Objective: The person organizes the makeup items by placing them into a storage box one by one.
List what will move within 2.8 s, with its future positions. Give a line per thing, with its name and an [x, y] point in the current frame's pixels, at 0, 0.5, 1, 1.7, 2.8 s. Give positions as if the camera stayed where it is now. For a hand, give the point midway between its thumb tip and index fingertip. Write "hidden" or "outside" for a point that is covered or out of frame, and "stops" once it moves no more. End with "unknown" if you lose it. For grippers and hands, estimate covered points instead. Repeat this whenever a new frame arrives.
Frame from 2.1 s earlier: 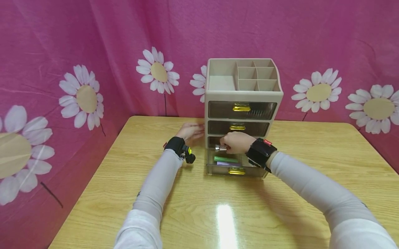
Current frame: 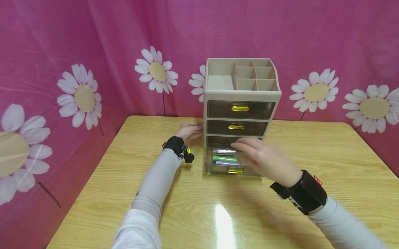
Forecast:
right hand: [236, 152] [236, 170] [237, 171] [237, 168] unknown

